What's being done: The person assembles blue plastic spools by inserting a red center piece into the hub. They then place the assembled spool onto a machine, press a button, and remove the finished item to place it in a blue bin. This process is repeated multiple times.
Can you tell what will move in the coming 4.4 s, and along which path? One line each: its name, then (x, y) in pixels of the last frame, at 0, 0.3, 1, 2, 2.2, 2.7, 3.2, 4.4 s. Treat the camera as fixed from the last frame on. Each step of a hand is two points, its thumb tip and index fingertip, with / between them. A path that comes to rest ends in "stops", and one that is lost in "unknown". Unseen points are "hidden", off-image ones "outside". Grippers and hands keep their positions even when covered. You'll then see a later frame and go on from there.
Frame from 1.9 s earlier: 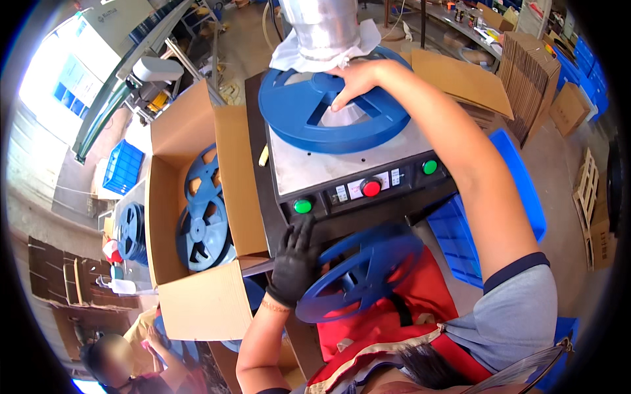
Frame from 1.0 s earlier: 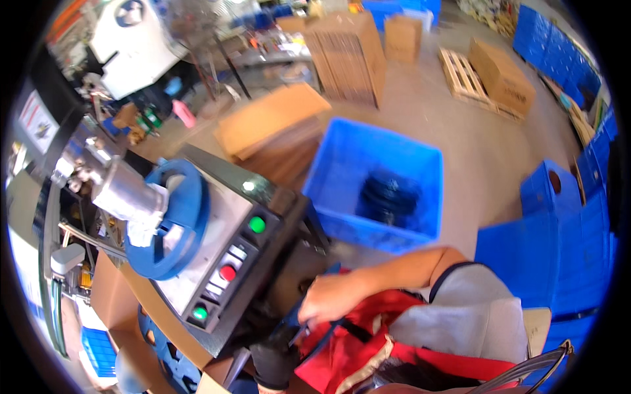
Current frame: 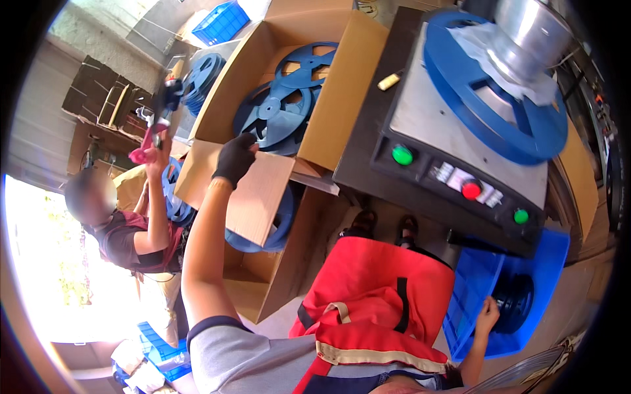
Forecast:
blue plastic spool half: hidden hidden (275, 106) (283, 255) (353, 290) (372, 313) (413, 334) (403, 317)
blue plastic spool half: hidden hidden (277, 124) (278, 259) (349, 292) (355, 291) (360, 290) (382, 313)
left hand: (260, 146)/(257, 139) (321, 125)/(319, 120) (322, 119)/(300, 94) (237, 297)/(250, 300) (307, 307)/(319, 306) (350, 289)/(352, 271) (348, 308)/(380, 272) (390, 345)/(422, 286)
right hand: (489, 302)/(489, 299) (458, 299)/(459, 296) (466, 311)/(467, 309) (300, 296)/(348, 234) (348, 297)/(386, 261) (379, 324)/(408, 291) (403, 349)/(427, 319) (396, 341)/(432, 298)

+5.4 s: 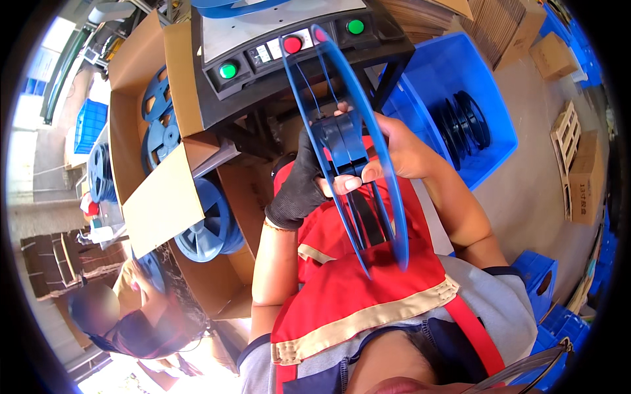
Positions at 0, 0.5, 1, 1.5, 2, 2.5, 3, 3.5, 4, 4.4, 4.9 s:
blue plastic spool half: (367, 146) (345, 153) (341, 155) (339, 156) (341, 156) (342, 155) (345, 156) (346, 158) (349, 158) (387, 127) (348, 150)
blue plastic spool half: (326, 158) (311, 162) (306, 164) (304, 164) (307, 165) (307, 164) (315, 164) (313, 166) (314, 166) (366, 131) (332, 158)
left hand: (360, 186)/(337, 123) (354, 176)/(340, 135) (349, 182)/(335, 137) (349, 187)/(336, 138) (351, 191)/(336, 140) (351, 185)/(333, 136) (342, 196)/(342, 157) (354, 194)/(346, 147) (352, 196)/(343, 140) (381, 189)/(327, 112) (361, 174)/(364, 144)
right hand: (363, 182)/(342, 112) (361, 190)/(340, 109) (358, 190)/(339, 111) (358, 193)/(338, 112) (360, 192)/(342, 111) (360, 190)/(343, 112) (362, 192)/(349, 112) (364, 195)/(348, 115) (368, 199)/(347, 115) (371, 186)/(345, 126) (358, 172)/(347, 113)

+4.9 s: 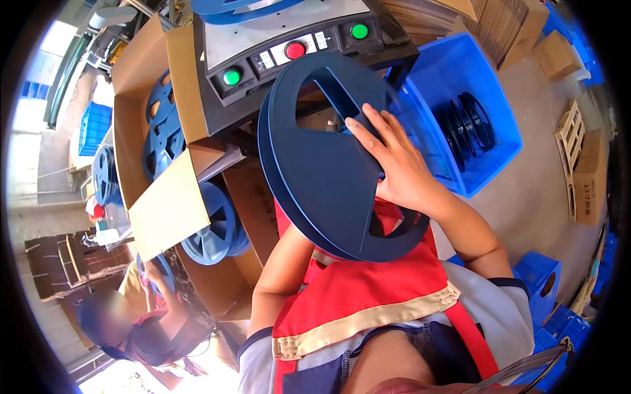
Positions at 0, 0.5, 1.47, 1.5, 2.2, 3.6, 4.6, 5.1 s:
blue plastic spool: (245, 8) (245, 8) (285, 188) (280, 187) (292, 132) (295, 132) (311, 172) (496, 130)
blue plastic spool half: (350, 158) (462, 78) outside outside outside stops
blue plastic spool half: (335, 165) (439, 83) outside outside outside outside stops
left hand: (365, 180)/(367, 150) (247, 31)/outside (245, 199)/(245, 182) (249, 194)/(248, 177) (274, 120)/(267, 112) (264, 122)/(261, 114) (304, 175)/(308, 157) (341, 166)/(340, 147)
right hand: (361, 179)/(349, 122) (466, 107)/(463, 53) (263, 5)/outside (260, 6)/outside outside (357, 3)/outside (335, 174)/(325, 150) (542, 141)/(535, 149)

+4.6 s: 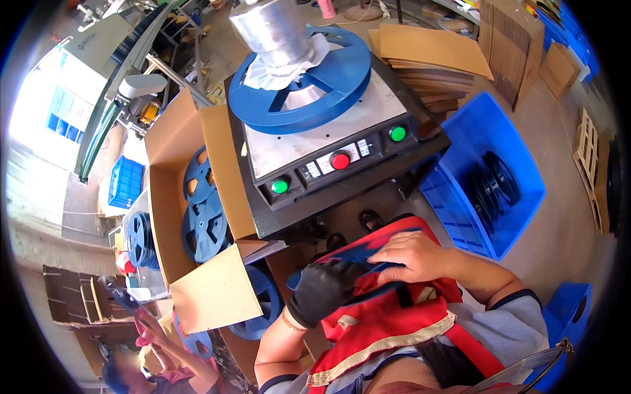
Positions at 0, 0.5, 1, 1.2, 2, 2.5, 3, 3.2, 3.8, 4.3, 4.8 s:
blue plastic spool: (357, 268) (520, 198) (512, 162) (504, 174) stops
blue plastic spool half: hidden hidden hidden hidden (202, 218) (207, 273) (383, 255) (426, 231) (407, 239) (411, 247) (366, 289)
blue plastic spool half: hidden hidden hidden hidden (212, 226) (206, 280) (345, 300) (332, 298) (339, 287) (342, 285) (337, 302)
left hand: (356, 282)/(360, 268) (388, 271)/(388, 256) (338, 303)/(332, 295) (325, 292)/(321, 286) (232, 232)/(219, 234) (234, 332)/(238, 329) (329, 325)/(331, 320) (307, 322)/(309, 318) (305, 320)/(309, 305) (350, 293)/(321, 264) (362, 315)/(355, 279)
right hand: (383, 281)/(374, 260) (562, 204)/(556, 212) (530, 164)/(533, 160) (508, 171)/(508, 164) (417, 235)/(413, 234) (285, 294)/(262, 240) (378, 267)/(379, 227) (419, 237)/(408, 218) (395, 245)/(388, 235) (404, 260)/(389, 237) (369, 302)/(360, 247)

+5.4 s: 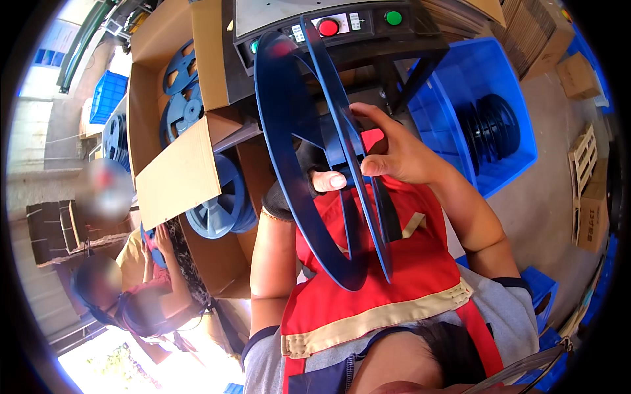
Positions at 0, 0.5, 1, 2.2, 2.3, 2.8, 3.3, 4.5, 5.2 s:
blue plastic spool half: outside outside outside outside outside (245, 199) (306, 151) (350, 129) (546, 183)
blue plastic spool half: outside outside outside outside outside (246, 180) (306, 136) (348, 120) (532, 180)
blue plastic spool half: (347, 150) (349, 150) (405, 135) (481, 88) (493, 73) outside outside stops
blue plastic spool half: (308, 161) (312, 159) (371, 144) (456, 88) (468, 69) outside outside stops
left hand: (345, 176)/(340, 124) (353, 179)/(349, 116) (376, 193)/(340, 112) (339, 2)/outside outside (183, 167)/(177, 147) (273, 134)/(271, 124) (328, 137)/(328, 126) (463, 108)/(460, 105)
right hand: (363, 175)/(351, 108) (365, 176)/(354, 107) (367, 184)/(354, 110) (466, 115)/(492, 65) (478, 95)/(504, 48) outside outside (360, 148)/(345, 97) (547, 219)/(543, 219)

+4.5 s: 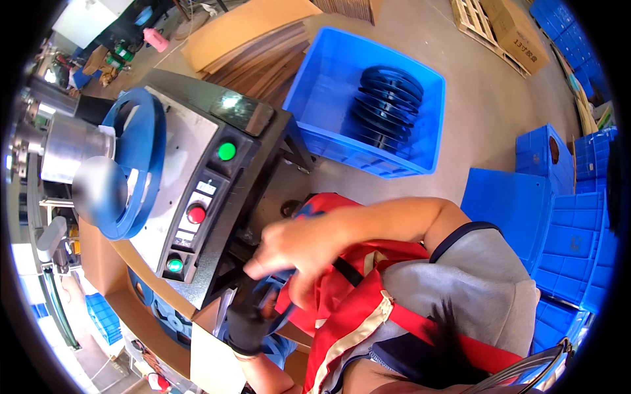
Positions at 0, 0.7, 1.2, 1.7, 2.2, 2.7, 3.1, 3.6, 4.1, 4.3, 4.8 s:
blue plastic spool half: (283, 276) (473, 111) (398, 119) (385, 116) (370, 138) hidden hidden hidden hidden hidden hidden
blue plastic spool half: (276, 268) (458, 123) (391, 128) (380, 125) (368, 144) hidden hidden hidden hidden hidden hidden
blue plastic spool half: (174, 320) (174, 320) (174, 320) (174, 320) (174, 320) (174, 320) (179, 307) (142, 348) (234, 353) (262, 369) (279, 271)
blue plastic spool half: hidden hidden hidden hidden hidden hidden (189, 307) (150, 338) (244, 308) (263, 323) (265, 366)
left hand: (275, 296)/(268, 287) (353, 120)/(349, 118) (349, 108)/(343, 118) (370, 79)/(371, 89) (322, 215)/(319, 208) (197, 308)/(190, 309) (208, 285)/(206, 283) (179, 334)/(177, 340) (286, 346)/(246, 351) (278, 312)/(241, 291) (264, 362)/(257, 334)
right hand: (298, 301)/(256, 275) (499, 141)/(495, 142) (429, 142)/(429, 137) (412, 135)/(412, 129) (348, 159)/(343, 157) (303, 239)/(299, 239) (306, 238)/(301, 236) (274, 271)/(268, 261) (318, 282)/(304, 279) (354, 346)/(324, 334) (393, 152)/(362, 176)

